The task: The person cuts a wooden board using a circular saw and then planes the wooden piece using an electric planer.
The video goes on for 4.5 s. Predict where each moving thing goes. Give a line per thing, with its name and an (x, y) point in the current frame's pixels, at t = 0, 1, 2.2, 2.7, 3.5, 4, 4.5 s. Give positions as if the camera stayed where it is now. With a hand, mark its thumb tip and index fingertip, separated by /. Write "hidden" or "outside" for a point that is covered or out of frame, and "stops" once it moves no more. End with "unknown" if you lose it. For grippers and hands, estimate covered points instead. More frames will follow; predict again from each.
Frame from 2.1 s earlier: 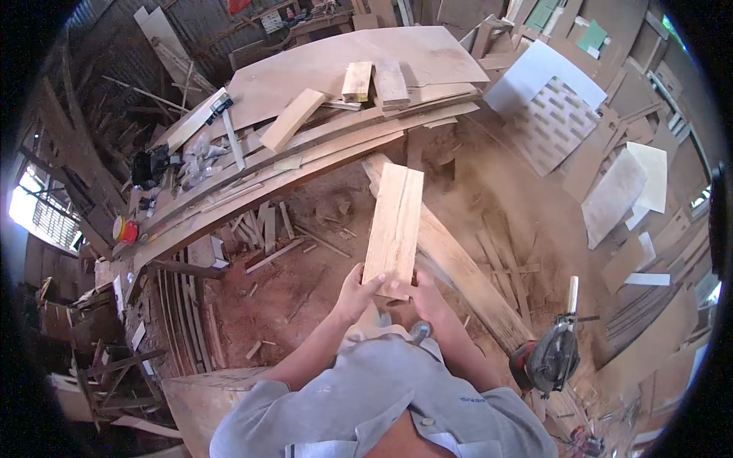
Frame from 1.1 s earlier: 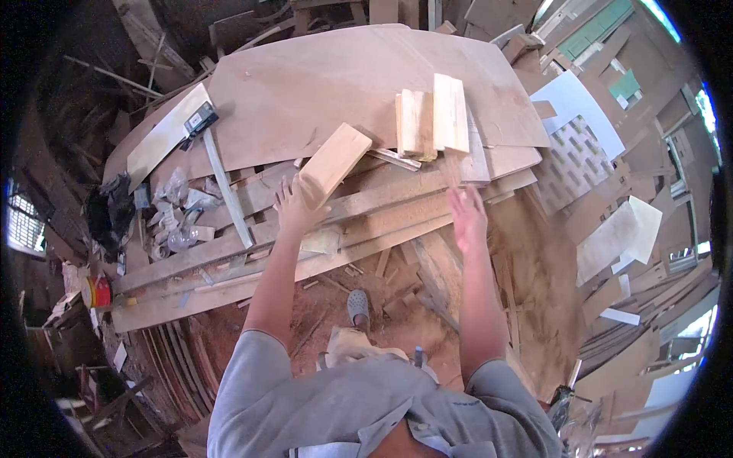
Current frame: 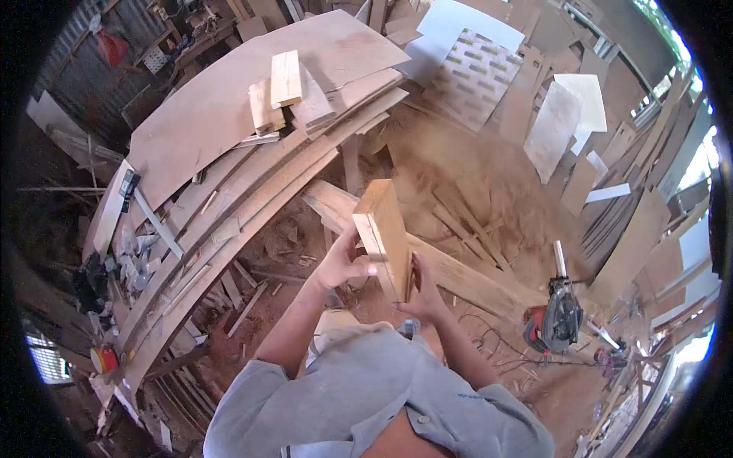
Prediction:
plain tan wooden board: (385, 238) (423, 270) (455, 266) (456, 273) (462, 270) (437, 261) (450, 265)
red and grey circular saw: (555, 321) (555, 321) (556, 323) (572, 296) (511, 309) (498, 301) (500, 302)
left hand: (379, 273)/(372, 212) (413, 253)/(405, 257) (495, 298)/(479, 298) (511, 337)/(498, 333) (453, 291)/(444, 279) (440, 270)/(438, 255) (437, 274)/(437, 257)
right hand: (392, 306)/(415, 253) (456, 299)/(458, 282) (517, 346)/(534, 336) (558, 316)/(560, 303) (518, 335)/(511, 319) (507, 323)/(503, 311) (506, 318)/(503, 310)

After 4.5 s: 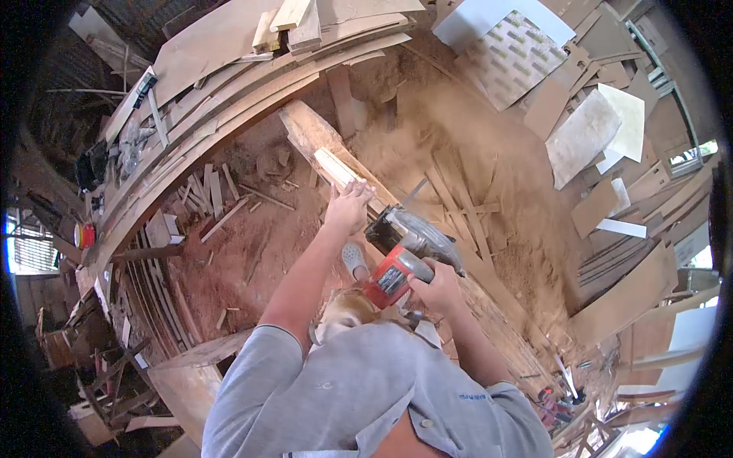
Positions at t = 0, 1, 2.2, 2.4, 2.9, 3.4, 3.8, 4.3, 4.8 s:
plain tan wooden board: (348, 179) (382, 186) stops
red and grey circular saw: (407, 251) (384, 223) (365, 199) (360, 195) (347, 180) (336, 166) (333, 159) (328, 154) (305, 127)
left hand: (363, 205)/(372, 189) (336, 209)/(337, 196) (354, 244)/(344, 231) (348, 239)/(338, 227) (334, 226)/(326, 215) (319, 211)/(314, 200) (305, 202)/(305, 190) (301, 198)/(301, 188) (281, 172)/(277, 159)
right hand: (412, 277)/(417, 269) (389, 257)/(391, 249) (360, 232)/(362, 223) (354, 225)/(357, 217) (336, 212)/(342, 203) (319, 196)/(326, 187) (308, 181)/(317, 178) (301, 179)/(314, 179) (283, 160)/(292, 153)

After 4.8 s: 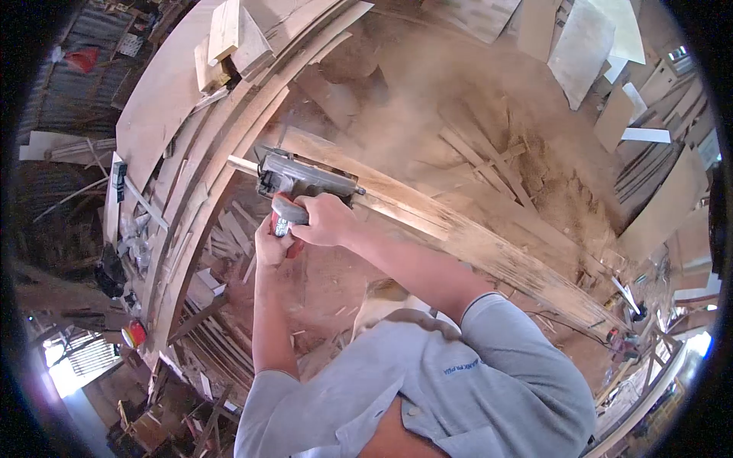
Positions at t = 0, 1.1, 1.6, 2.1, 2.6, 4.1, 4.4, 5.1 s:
plain tan wooden board: (399, 211) (404, 214) (469, 254) (457, 209) (403, 232) (388, 212) stops
red and grey circular saw: (301, 187) (580, 295) (584, 302) (571, 298) (545, 283) (484, 284) (478, 276) (476, 272)
left hand: (297, 229)/(285, 213) (426, 234)/(436, 216) (458, 263)/(474, 244) (416, 244)/(409, 224) (365, 255)/(364, 231) (429, 284)/(411, 268) (480, 329)/(451, 292) (474, 323)/(449, 291)
right hand: (294, 228)/(299, 210) (565, 323)/(570, 304) (575, 327)/(574, 314) (564, 324)/(563, 316) (541, 312)/(541, 305) (493, 324)/(495, 297) (486, 315)/(487, 291) (488, 313)/(485, 299)

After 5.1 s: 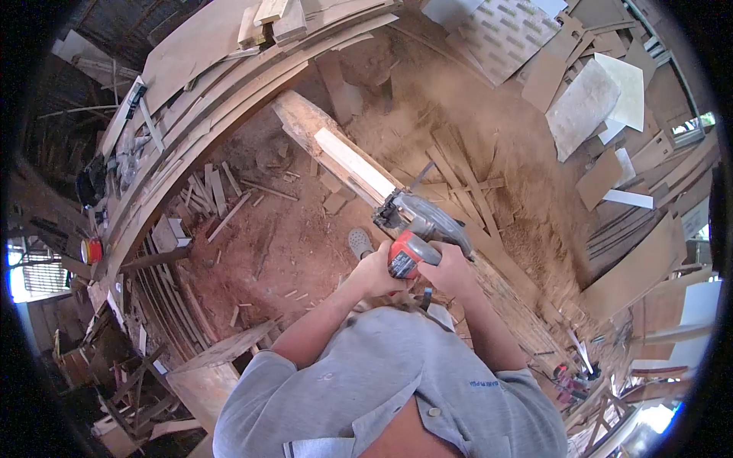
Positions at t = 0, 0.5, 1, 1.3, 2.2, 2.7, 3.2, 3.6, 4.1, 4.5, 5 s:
red and grey circular saw: (419, 230) (415, 226) (408, 218) (402, 212) (387, 197) (373, 184) (361, 172) (353, 163) (344, 157) (337, 152) (329, 147)
left hand: (410, 285)/(391, 252) (406, 280)/(386, 249) (399, 273)/(380, 239) (392, 265)/(375, 233) (377, 247)/(361, 222) (355, 237)/(349, 202) (340, 225)/(339, 186) (339, 213)/(332, 188) (330, 205)/(323, 175) (322, 200)/(316, 172) (311, 193)/(310, 165)
right hand: (422, 265)/(423, 257) (416, 261)/(416, 251) (406, 253)/(406, 241) (398, 247)/(398, 235) (376, 226)/(379, 218) (358, 211)/(364, 204) (344, 194)/(355, 193) (338, 188)/(345, 180) (329, 181)/(336, 172) (321, 174)/(329, 167) (313, 169)/(321, 161)

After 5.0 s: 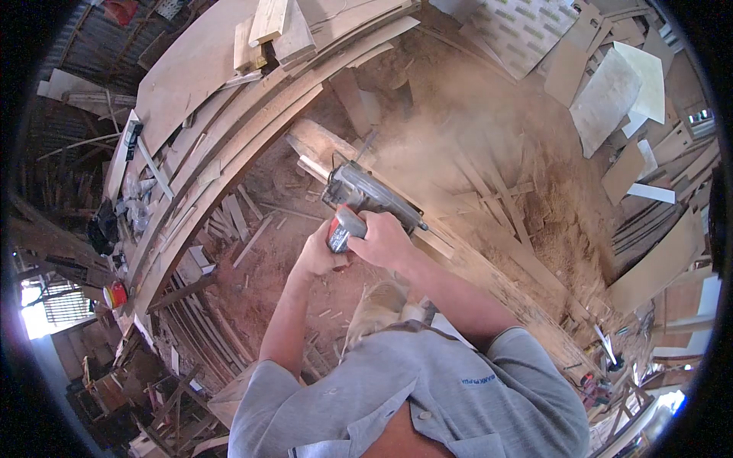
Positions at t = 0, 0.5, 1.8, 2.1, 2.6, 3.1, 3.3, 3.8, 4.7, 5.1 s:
plain tan wooden board: (432, 242) (432, 242) (432, 242) (436, 247) (429, 242) (412, 233) (410, 228) (440, 247) stops
red and grey circular saw: (365, 204) (362, 199) (497, 256) (555, 324) (572, 345) (554, 350) (555, 349) (553, 348) (549, 344) (560, 357)
thin wooden offcut: hidden hidden hidden (431, 225) (440, 233) (479, 241) (479, 241) (479, 241) hidden hidden
left hand: (351, 257)/(345, 222) (347, 249)/(342, 220) (446, 294)/(456, 244) (442, 259)/(444, 236) (430, 261)/(441, 233) (420, 243)/(425, 233) (420, 240)/(430, 230) (428, 276)/(449, 262) (520, 360)/(530, 338) (544, 387)/(560, 376)
right hand: (353, 240)/(359, 224) (342, 232)/(353, 221) (463, 302)/(461, 291) (528, 331)/(530, 325) (537, 351)/(552, 343) (513, 357)/(533, 339) (515, 349)/(538, 336) (506, 343)/(537, 332) (507, 351)/(532, 341) (520, 354)/(539, 344)

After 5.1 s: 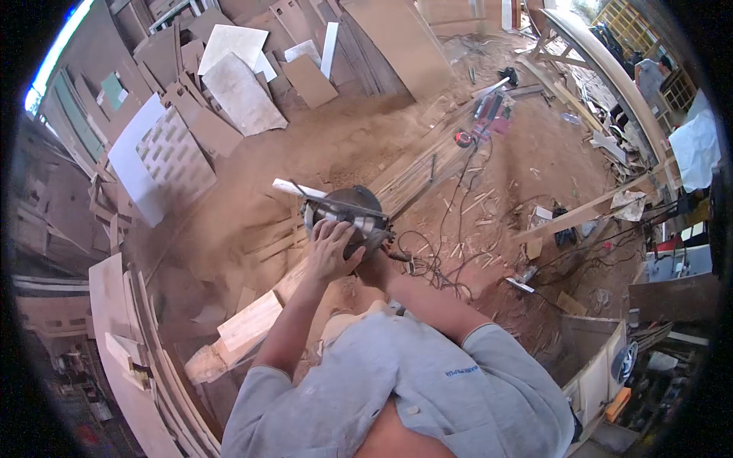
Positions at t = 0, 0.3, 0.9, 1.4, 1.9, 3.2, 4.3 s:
left hand: (362, 250)/(353, 228) (361, 249)/(359, 230) (357, 250)/(359, 232) (356, 251)/(360, 233) (357, 250)/(362, 235) (327, 245)/(315, 225) (309, 221)/(295, 210)
right hand: (352, 263)/(342, 243) (349, 261)/(340, 246) (349, 267)/(343, 250) (357, 266)/(350, 255) (353, 263)/(351, 253) (339, 258)/(332, 239) (338, 258)/(332, 235)

